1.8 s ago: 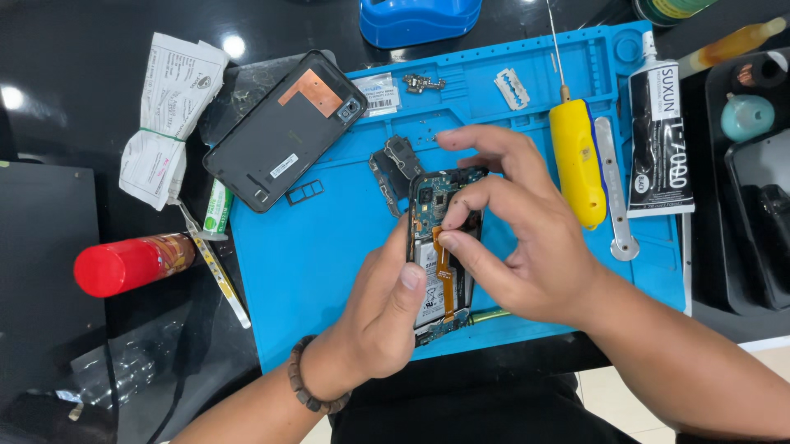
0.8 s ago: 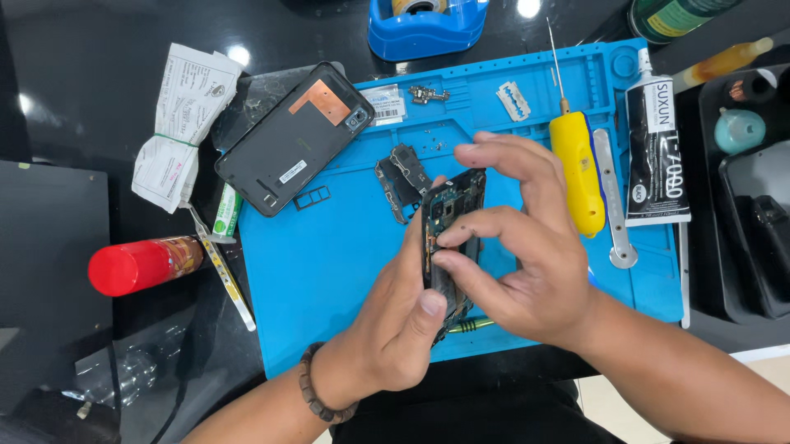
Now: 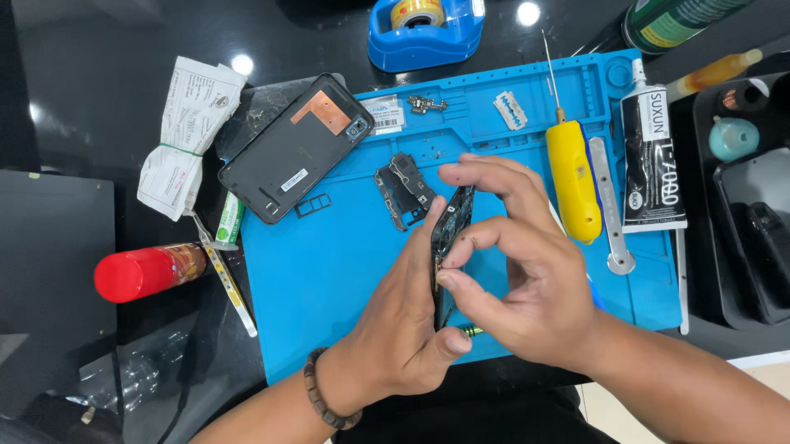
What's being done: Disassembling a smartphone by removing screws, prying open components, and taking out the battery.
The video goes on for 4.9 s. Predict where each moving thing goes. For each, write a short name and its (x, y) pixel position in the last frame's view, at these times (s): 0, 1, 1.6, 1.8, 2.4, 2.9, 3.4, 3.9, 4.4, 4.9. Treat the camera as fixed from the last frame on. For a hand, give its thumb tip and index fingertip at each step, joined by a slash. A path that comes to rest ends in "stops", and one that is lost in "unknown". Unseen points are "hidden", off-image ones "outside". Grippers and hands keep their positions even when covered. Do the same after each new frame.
opened smartphone with exposed circuit board and battery: (449, 249) (327, 207) (374, 209) (387, 225) (404, 240) (412, 255) (408, 256) (416, 249) (428, 264) (430, 268)
flat metal pry tool with round end: (609, 206) (609, 206) (609, 206) (609, 206) (614, 205) (690, 223) (555, 188) (593, 152) (658, 251) (632, 215)
left hand: (464, 337)/(435, 212) (328, 210)/(321, 163) (383, 218)/(341, 153) (395, 234)/(347, 168) (414, 249)/(399, 190) (417, 259)/(411, 206) (415, 250)/(411, 210) (420, 248)/(416, 200) (431, 261)/(428, 217) (439, 266)/(431, 212)
right hand: (442, 266)/(450, 268) (465, 244)/(464, 219) (592, 223)/(595, 188) (645, 249)/(665, 222) (616, 272)/(640, 234) outside/(766, 241) (607, 128)/(583, 137) (587, 149)/(616, 100) (647, 261)/(661, 211) (624, 230)/(646, 192)

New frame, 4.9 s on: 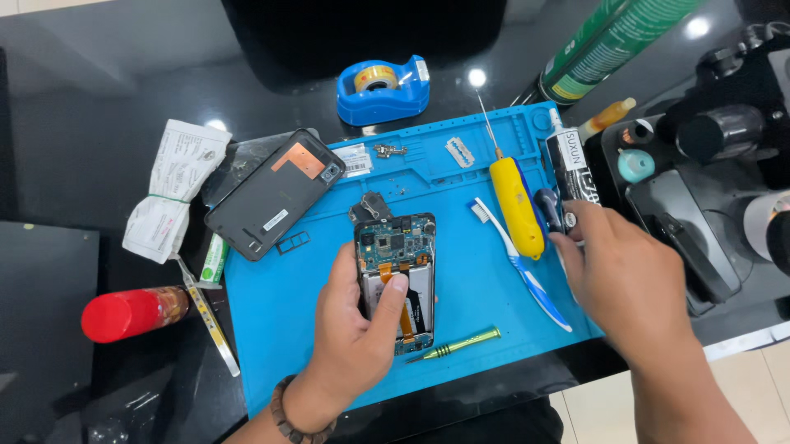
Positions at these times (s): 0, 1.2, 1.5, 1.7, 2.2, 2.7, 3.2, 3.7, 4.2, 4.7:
opened smartphone with exposed circuit board and battery: (396, 281) (420, 287) (418, 285) (421, 286) (419, 288) (416, 286) (418, 289) (416, 288) (349, 249) (347, 251)
flat metal pry tool with round end: (559, 226) (546, 185) stops
green precision screwdriver: (458, 345) (458, 345) (458, 345) (458, 345) (458, 345) (458, 345) (458, 345) (458, 345) (441, 311) (478, 262)
left hand: (402, 276)/(394, 234) (429, 286)/(422, 251) (426, 285)/(419, 249) (429, 289)/(420, 247) (425, 285)/(422, 246) (422, 281)/(421, 251) (424, 285)/(423, 251) (422, 283)/(423, 249) (349, 244)/(318, 192) (353, 246)/(325, 196)
right hand: (560, 241)/(571, 209) (448, 247)/(457, 236) (448, 241)/(453, 236) (450, 241)/(457, 241) (452, 244)/(454, 241) (454, 247)/(450, 236) (457, 248)/(454, 242) (452, 251)/(449, 239) (460, 327)/(453, 304) (484, 279)/(492, 259)

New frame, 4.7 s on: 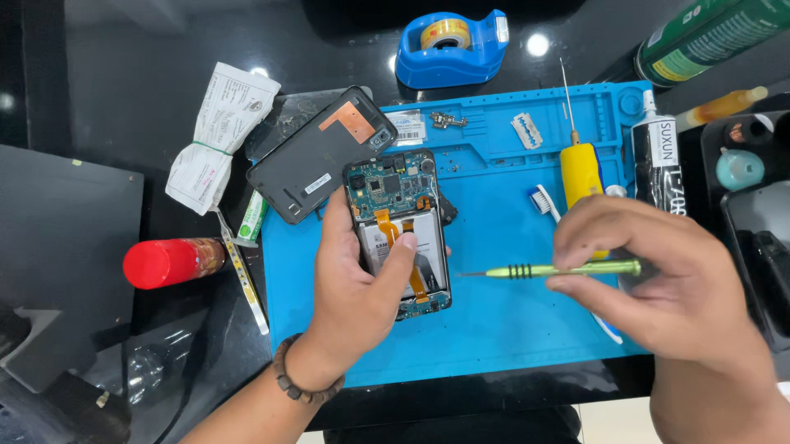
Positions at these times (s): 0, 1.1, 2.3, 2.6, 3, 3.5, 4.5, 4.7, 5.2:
opened smartphone with exposed circuit board and battery: (399, 234) (439, 250) (442, 258) (446, 265) (449, 269) (449, 267) (425, 241) (430, 246) (458, 244)
green precision screwdriver: (553, 270) (541, 259) (523, 255) (532, 252) (544, 256) (544, 247) (559, 220) (567, 215) (557, 214)
left hand: (408, 230)/(382, 170) (454, 260)/(429, 202) (455, 266)/(425, 204) (460, 269)/(432, 214) (460, 277)/(417, 216) (460, 275)/(419, 214) (436, 254)/(403, 189) (440, 276)/(414, 204) (441, 266)/(481, 235)
right hand: (551, 287)/(565, 267) (533, 269)/(550, 258) (488, 280)/(506, 220) (509, 266)/(515, 216) (512, 271)/(525, 211) (507, 273)/(529, 214) (551, 221)/(565, 223) (555, 215)/(572, 220) (539, 222)/(543, 216)

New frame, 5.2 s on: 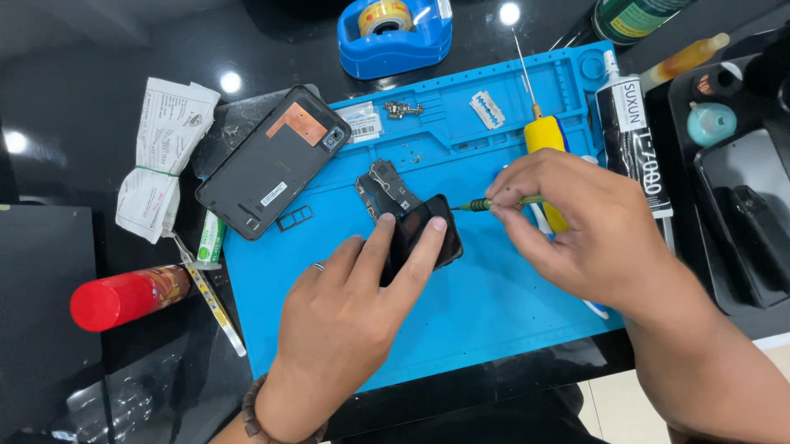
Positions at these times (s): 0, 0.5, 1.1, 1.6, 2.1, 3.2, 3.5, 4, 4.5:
opened smartphone with exposed circuit board and battery: (417, 243) (383, 233) (428, 270) (433, 274) (432, 274) (432, 274) (429, 274) (427, 271) (433, 278)
green precision screwdriver: (509, 202) (499, 214) (519, 238) stops
left hand: (404, 268)/(438, 232) (379, 260)/(369, 212) (433, 272)/(415, 210) (440, 283)/(427, 219) (439, 282)/(423, 217) (435, 285)/(420, 217) (435, 284)/(421, 217) (430, 273)/(421, 215) (418, 271)/(421, 219)
right hand: (497, 210)/(499, 204) (492, 225)/(495, 225) (475, 230)/(472, 200) (469, 238)/(480, 217) (469, 228)/(481, 217) (474, 231)/(483, 228) (462, 248)/(481, 230) (459, 245)/(475, 223) (467, 248)/(476, 222)

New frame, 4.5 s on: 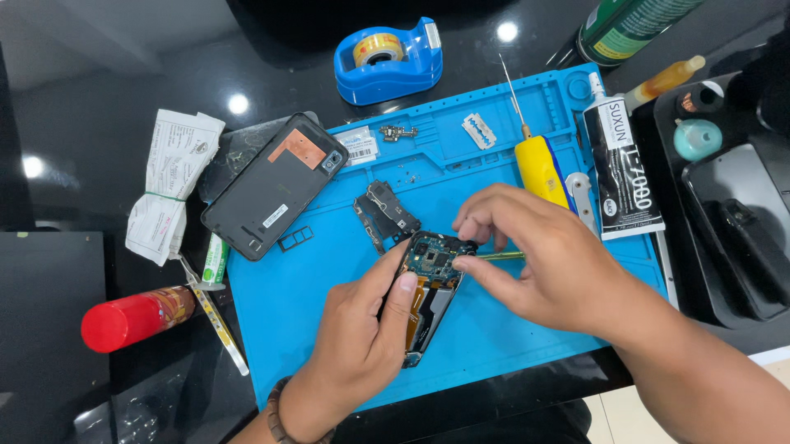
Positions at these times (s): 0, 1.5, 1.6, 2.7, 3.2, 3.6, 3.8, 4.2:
opened smartphone with exposed circuit board and battery: (427, 294) (435, 309) (435, 311) (441, 322) (432, 318) (436, 317) (438, 320) (392, 295)
left hand: (412, 286)/(415, 236) (433, 315)/(436, 260) (434, 314)/(438, 261) (435, 297)/(441, 250) (415, 292)/(421, 246) (415, 293)/(414, 237) (413, 299)/(423, 282) (373, 275)/(379, 257)
right hand: (459, 263)/(467, 238) (474, 255)/(423, 239) (471, 256)/(422, 235) (476, 254)/(457, 220) (461, 264)/(452, 254) (461, 263)/(449, 249) (459, 258)/(450, 248) (528, 176)/(525, 170)

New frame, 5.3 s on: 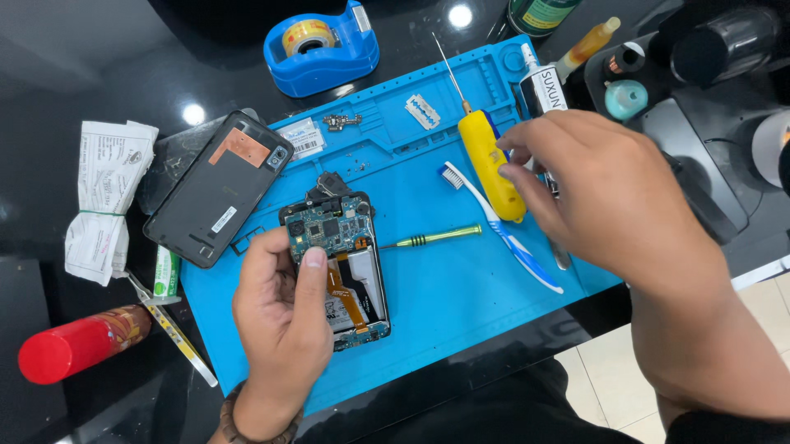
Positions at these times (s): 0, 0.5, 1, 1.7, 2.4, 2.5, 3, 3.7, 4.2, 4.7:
opened smartphone with exposed circuit board and battery: (341, 271) (351, 277) (358, 281) (359, 283) (363, 290) (363, 287) (372, 289) (356, 284) (324, 278) (340, 284)
long metal tweezers: (607, 227) (607, 227) (607, 227) (607, 227) (607, 227) (607, 227) (636, 265) (672, 266) (433, 298) (480, 273)
left hand: (317, 264)/(300, 232) (332, 275)/(308, 236) (343, 272)/(332, 242) (348, 277)/(343, 245) (347, 278)/(347, 241) (346, 279)/(338, 244) (352, 281)/(327, 232) (333, 260)/(329, 234) (305, 252)/(297, 235) (314, 252)/(303, 265)
right hand: (511, 173)/(514, 151) (578, 227)/(593, 212) (620, 221)/(624, 218) (617, 241)/(629, 262) (643, 305)/(626, 259) (640, 295)/(630, 268) (648, 328)/(655, 303) (716, 276)/(703, 275) (420, 298)/(415, 289) (438, 261)/(424, 256)

